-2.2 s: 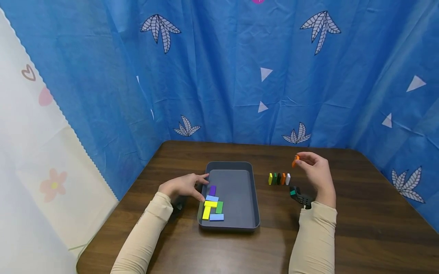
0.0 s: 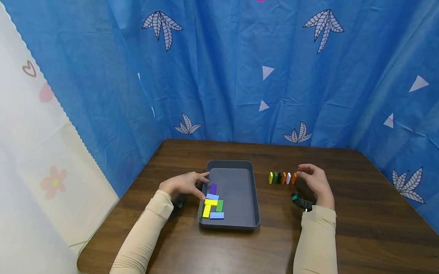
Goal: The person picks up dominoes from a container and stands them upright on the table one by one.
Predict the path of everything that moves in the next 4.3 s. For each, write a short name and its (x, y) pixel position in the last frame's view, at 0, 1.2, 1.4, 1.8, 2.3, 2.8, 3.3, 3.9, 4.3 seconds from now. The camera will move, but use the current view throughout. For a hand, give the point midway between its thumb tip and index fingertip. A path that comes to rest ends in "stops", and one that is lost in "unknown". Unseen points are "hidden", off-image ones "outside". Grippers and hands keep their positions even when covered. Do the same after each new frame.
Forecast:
right hand: (300, 169) (236, 163) (226, 170) (220, 183) (218, 197) (219, 205) (222, 206) stops

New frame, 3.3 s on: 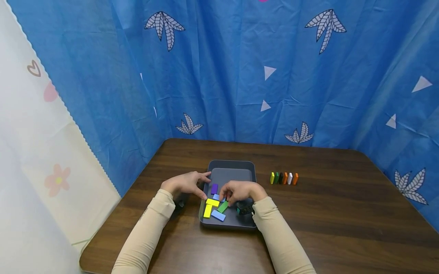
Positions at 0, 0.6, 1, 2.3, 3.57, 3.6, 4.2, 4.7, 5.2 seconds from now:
green domino: (223, 206) (223, 206) (222, 205) (230, 184) (262, 178) (263, 177) (274, 185) (274, 189) (274, 190)
right hand: (224, 206) (225, 207) (225, 206) (231, 183) (264, 177) (265, 177) (275, 183) (274, 187) (273, 190)

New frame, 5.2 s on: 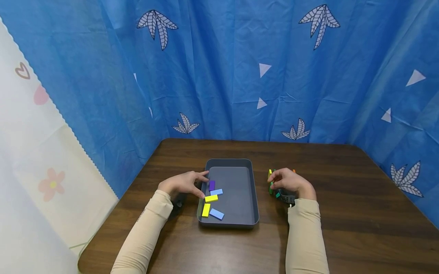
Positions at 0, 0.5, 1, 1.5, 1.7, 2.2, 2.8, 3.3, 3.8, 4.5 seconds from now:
right hand: (270, 187) (271, 188) (271, 185) (266, 171) (256, 168) (229, 174) (216, 187) (217, 192) stops

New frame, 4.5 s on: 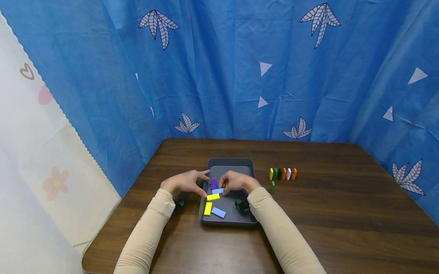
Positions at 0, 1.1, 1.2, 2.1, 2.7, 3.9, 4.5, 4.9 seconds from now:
light blue domino: (218, 191) (218, 192) (218, 191) (218, 179) (223, 173) (255, 163) (268, 165) (276, 169)
right hand: (220, 194) (222, 194) (222, 193) (221, 181) (227, 175) (258, 159) (272, 163) (278, 167)

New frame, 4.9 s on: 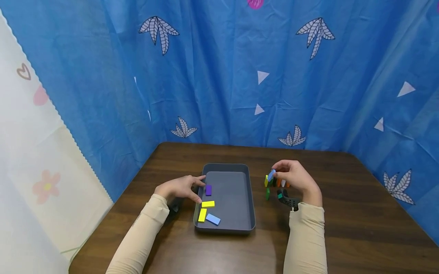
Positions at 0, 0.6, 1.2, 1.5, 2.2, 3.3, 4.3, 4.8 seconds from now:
light blue domino: (272, 175) (274, 185) (273, 192) stops
right hand: (274, 173) (275, 184) (273, 191) (274, 193) (273, 193) (247, 169) (208, 184) (207, 189)

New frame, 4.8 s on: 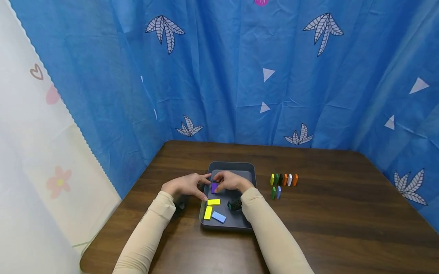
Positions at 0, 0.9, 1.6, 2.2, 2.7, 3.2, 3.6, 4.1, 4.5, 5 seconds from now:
purple domino: (214, 187) (215, 185) (219, 175) (220, 168) (233, 165) (251, 164) (264, 161) (278, 163) (285, 170) (291, 177)
right hand: (213, 187) (214, 188) (217, 177) (219, 170) (231, 168) (249, 167) (258, 163) (273, 161) (282, 170) (289, 182)

